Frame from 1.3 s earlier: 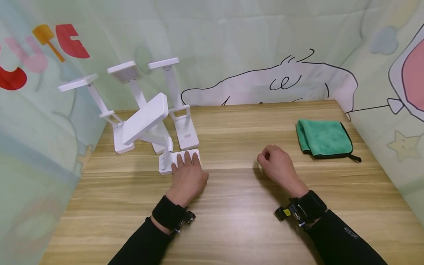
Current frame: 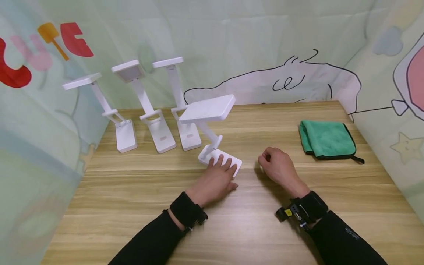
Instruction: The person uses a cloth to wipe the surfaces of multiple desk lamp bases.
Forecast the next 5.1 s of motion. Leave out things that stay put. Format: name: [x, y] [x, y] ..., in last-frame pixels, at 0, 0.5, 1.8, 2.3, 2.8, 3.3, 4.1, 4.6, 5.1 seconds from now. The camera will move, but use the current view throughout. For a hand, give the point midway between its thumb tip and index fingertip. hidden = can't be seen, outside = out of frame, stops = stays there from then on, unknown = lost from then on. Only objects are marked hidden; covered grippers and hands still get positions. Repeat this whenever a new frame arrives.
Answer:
white folding desk lamp: [213, 137] [219, 133] [232, 126] stops
green cloth with black trim: [327, 140] [327, 140] [327, 140] [327, 140] [327, 140] [327, 138] [297, 149] [286, 151] [276, 152]
left hand: [241, 175] [242, 169] [237, 166] [232, 164] stops
right hand: [266, 159] [266, 159] [267, 159] [272, 158] [300, 138] [308, 137] [287, 143] [286, 146] [282, 149]

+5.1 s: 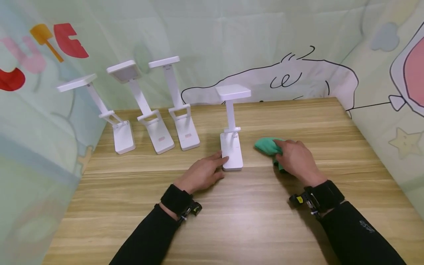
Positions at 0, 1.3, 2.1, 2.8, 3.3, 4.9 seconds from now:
green cloth with black trim: [274, 150] [248, 145] [238, 146] [235, 145] [233, 148] [238, 139]
right hand: [280, 147] [255, 148] [245, 145] [240, 142] [237, 143] [246, 139]

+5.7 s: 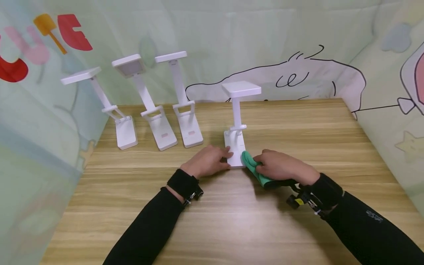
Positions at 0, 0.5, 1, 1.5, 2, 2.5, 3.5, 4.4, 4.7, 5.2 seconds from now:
green cloth with black trim: [256, 170] [243, 144] [258, 166] [249, 162] [254, 140] [253, 161] [236, 143] [236, 143] [243, 159] [241, 155]
right hand: [260, 166] [246, 144] [256, 157] [251, 159] [259, 135] [259, 163] [242, 145] [240, 146] [245, 158] [246, 154]

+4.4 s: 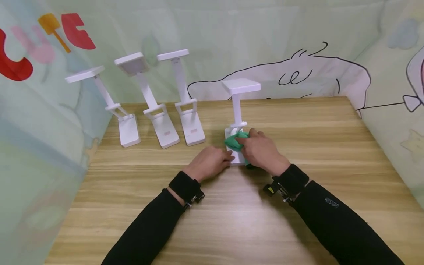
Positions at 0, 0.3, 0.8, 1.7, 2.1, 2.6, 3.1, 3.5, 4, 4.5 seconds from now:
green cloth with black trim: [238, 141] [245, 157] [243, 153] [246, 172] [266, 160] [246, 165] [260, 146] [243, 150] [245, 147] [259, 168]
left hand: [237, 161] [235, 163] [234, 160] [229, 158] stops
right hand: [242, 144] [247, 157] [248, 153] [247, 162] [266, 151] [246, 161] [259, 138] [247, 144] [248, 139] [258, 155]

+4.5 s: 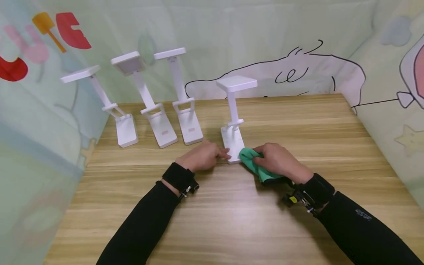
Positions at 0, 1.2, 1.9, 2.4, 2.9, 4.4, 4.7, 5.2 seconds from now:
green cloth with black trim: [257, 166] [213, 138] [231, 139] [229, 141] [233, 140] [232, 156] [230, 164] [218, 153]
left hand: [228, 157] [218, 140] [233, 140] [227, 150] [234, 141] [236, 157] [231, 164] [220, 163]
right hand: [256, 153] [243, 145] [242, 155] stops

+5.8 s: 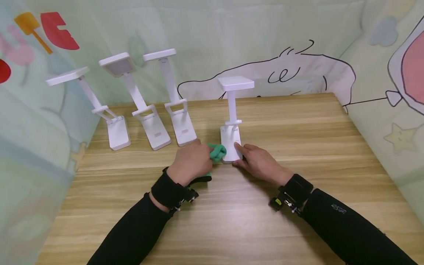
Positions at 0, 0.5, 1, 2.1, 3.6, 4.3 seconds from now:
white folding desk lamp: [233, 118] [233, 118] [233, 118] [233, 118] [237, 118] [257, 110]
green cloth with black trim: [215, 154] [223, 139] [220, 123] [221, 130] [209, 167] [209, 168]
left hand: [214, 161] [222, 144] [223, 122] [223, 142] [212, 168] [211, 167]
right hand: [239, 153] [239, 154] [239, 154] [239, 153] [238, 155] [257, 146]

